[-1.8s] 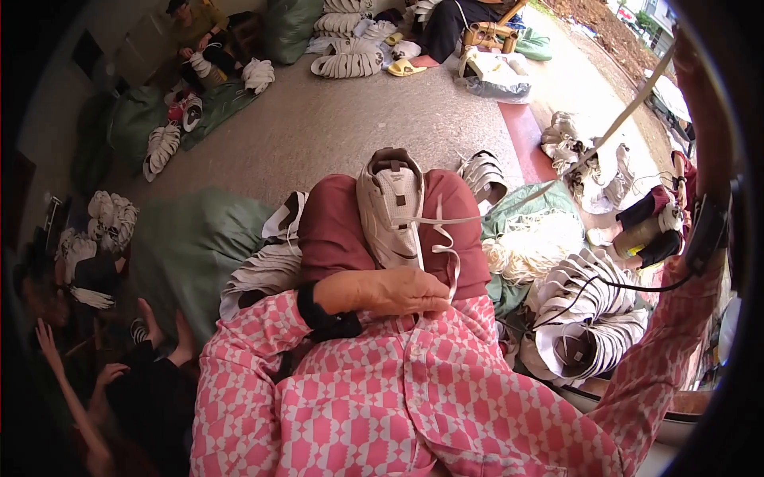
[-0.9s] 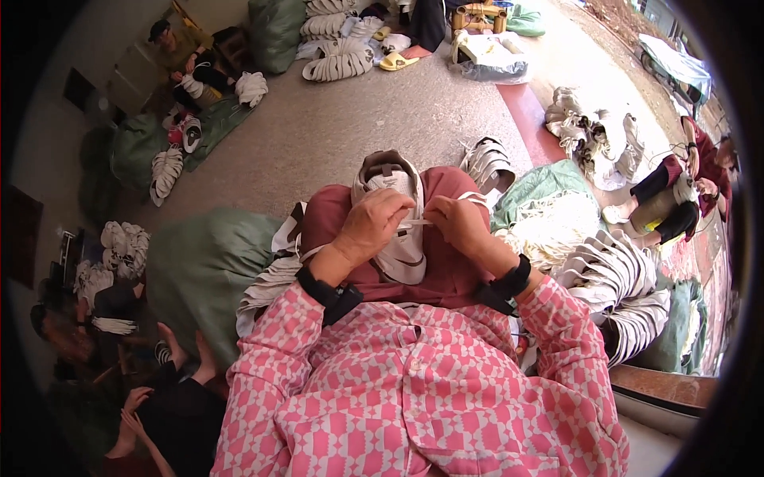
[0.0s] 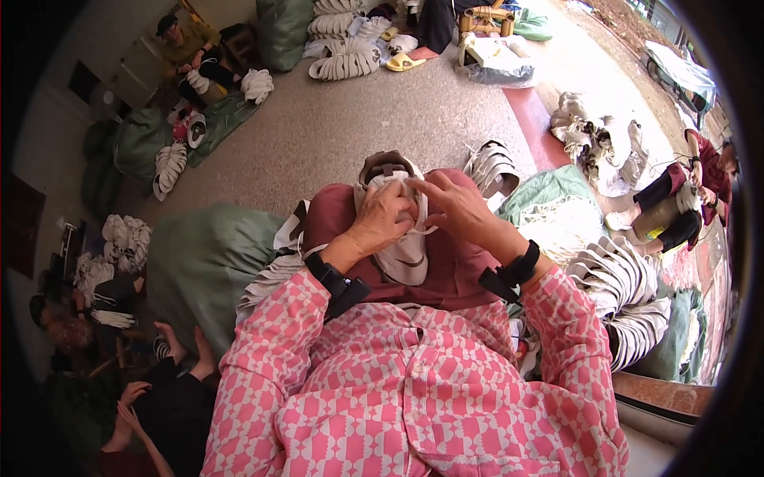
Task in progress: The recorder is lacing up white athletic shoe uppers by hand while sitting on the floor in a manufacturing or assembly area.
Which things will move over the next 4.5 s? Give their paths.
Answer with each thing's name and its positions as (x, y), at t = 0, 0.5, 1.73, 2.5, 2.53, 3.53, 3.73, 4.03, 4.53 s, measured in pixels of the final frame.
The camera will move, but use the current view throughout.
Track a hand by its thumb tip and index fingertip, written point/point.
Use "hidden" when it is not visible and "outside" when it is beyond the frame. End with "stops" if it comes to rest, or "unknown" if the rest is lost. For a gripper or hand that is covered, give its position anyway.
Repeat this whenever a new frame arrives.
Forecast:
flat white shoelace: (420, 230) (415, 228) (393, 220) (407, 228) (407, 227) (402, 232) (402, 231) (401, 231) (398, 238)
left hand: (409, 223)/(411, 216) (399, 210)/(398, 208) (394, 239)/(390, 229) (393, 219)/(391, 210) (394, 218)/(391, 209) (397, 212)/(390, 212) (386, 182)/(383, 194) (381, 172)/(383, 182) (398, 182)/(388, 183)
right hand: (428, 213)/(424, 189) (424, 218)/(422, 199) (415, 226)/(418, 220) (435, 214)/(433, 209) (434, 216)/(432, 211) (427, 220)/(427, 226) (424, 224)/(422, 231) (429, 205)/(427, 202) (421, 232)/(421, 226)

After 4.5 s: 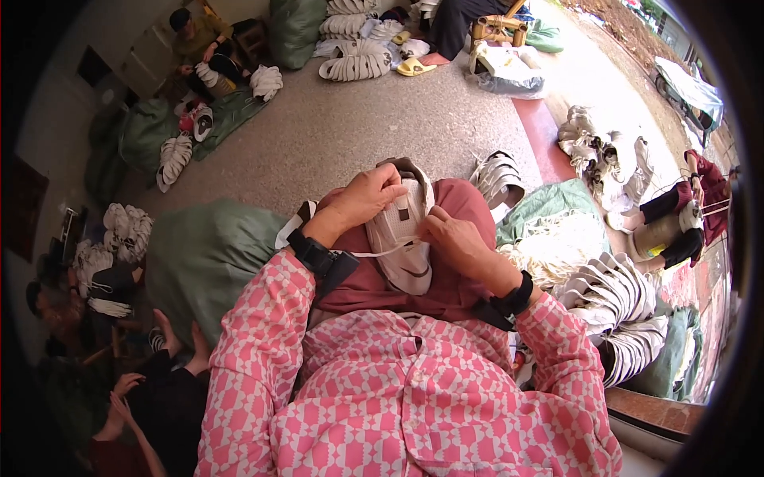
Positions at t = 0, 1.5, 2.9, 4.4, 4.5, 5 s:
left hand: (404, 189)/(394, 190) (413, 208)/(395, 213) (232, 196)/(231, 184) (377, 239)/(374, 241) (386, 247)/(381, 248) (388, 237)/(380, 240)
right hand: (425, 240)/(424, 235) (431, 228)/(430, 232) (529, 165)/(522, 172) (446, 235)/(448, 206) (446, 233)/(447, 205) unknown

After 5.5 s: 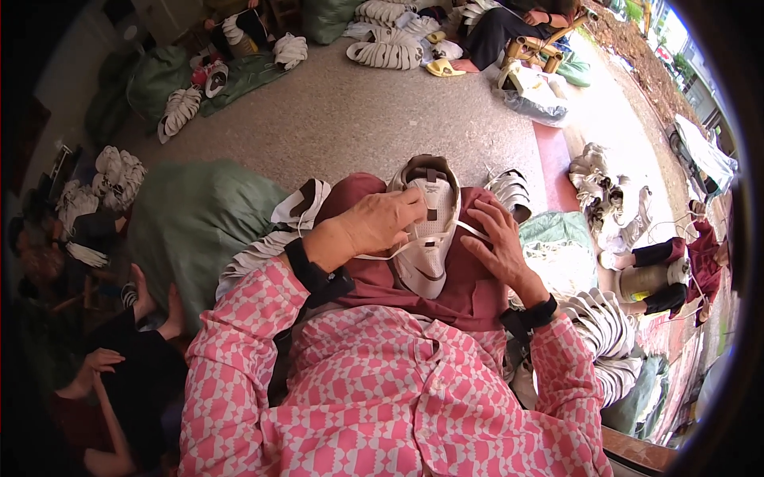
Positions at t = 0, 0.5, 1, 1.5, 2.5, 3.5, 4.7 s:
flat white shoelace: (420, 240) (419, 246) (426, 250) (427, 253) (452, 230) (430, 230) (434, 227)
left hand: (405, 233)/(417, 215) (401, 238)/(410, 222) (411, 238)/(412, 223) (414, 245)/(405, 227) (425, 257)/(423, 246) (267, 186)/(284, 191) (324, 170)/(326, 188)
right hand: (469, 236)/(475, 207) (461, 199)/(460, 180) (459, 202)/(463, 187) (463, 195)/(459, 190) (653, 154)/(650, 149) (636, 225)/(634, 222) (656, 230)/(660, 206)

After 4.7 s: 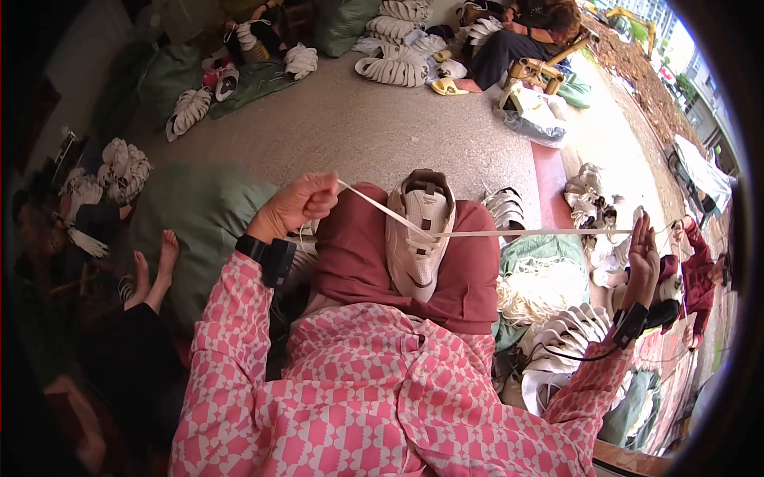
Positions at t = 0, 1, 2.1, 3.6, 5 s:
flat white shoelace: (427, 235) (432, 235) (419, 236) (434, 239) (401, 236)
left hand: (329, 177)/(331, 194) (225, 184)/(237, 176) (312, 193)/(311, 174) (426, 222)/(424, 219) (204, 186)/(217, 179)
right hand: (644, 245)/(650, 221) (629, 252)/(627, 242) (574, 226)/(570, 225) (453, 234)/(448, 208) (449, 230)/(445, 224)

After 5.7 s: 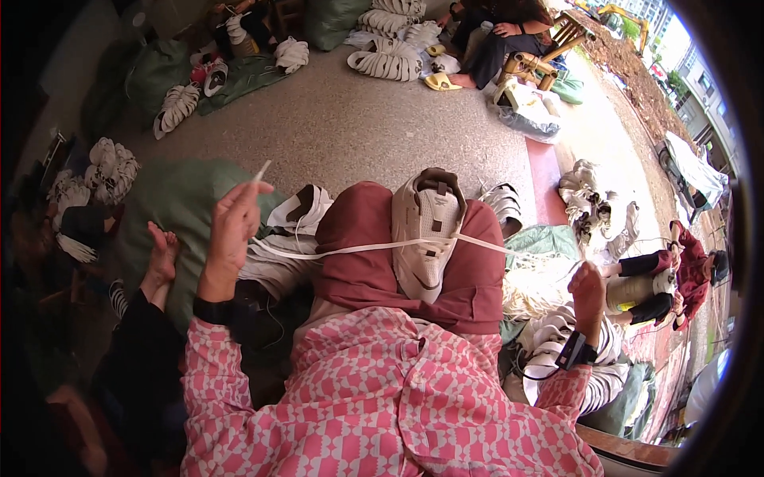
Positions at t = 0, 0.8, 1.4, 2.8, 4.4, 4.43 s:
flat white shoelace: (423, 241) (417, 244) (415, 245) (438, 235) stops
left hand: (250, 188)/(267, 191) (404, 231)/(397, 235) (409, 236)/(428, 213) (422, 245)/(424, 229) (343, 210)/(347, 204) (363, 215)/(367, 209)
right hand: (592, 266)/(583, 264) (426, 253)/(421, 242) (439, 227)/(438, 224) (648, 226)/(647, 223) (617, 284)/(615, 273) (614, 281)/(612, 269)

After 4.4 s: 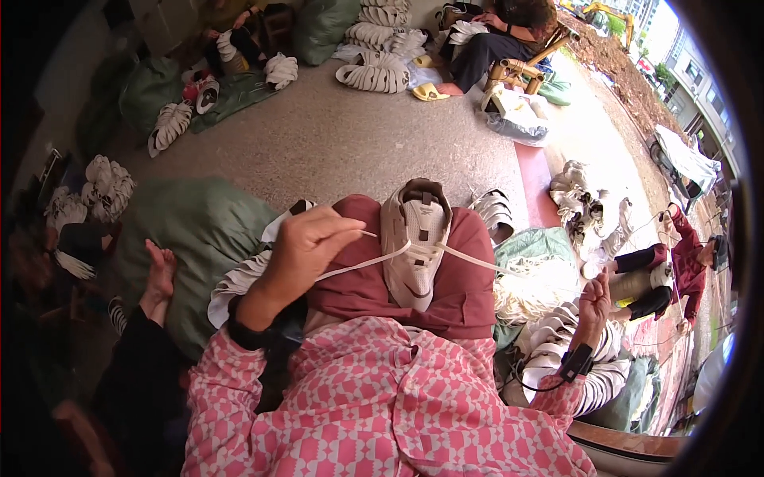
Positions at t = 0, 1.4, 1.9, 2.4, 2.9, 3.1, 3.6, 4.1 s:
left hand: (348, 230)/(352, 223) (410, 234)/(413, 226) (416, 232)/(421, 221) (417, 219)/(420, 212) (414, 225)/(420, 207) (414, 232)/(417, 217) (413, 235)/(414, 229) (411, 239)/(411, 234)
right hand: (607, 276)/(604, 264) (460, 247)/(456, 233) (444, 244)/(439, 237) (472, 236)/(471, 233) (554, 276)/(545, 272) (497, 256)/(493, 249) (433, 235)/(440, 233) (437, 253)/(438, 250)

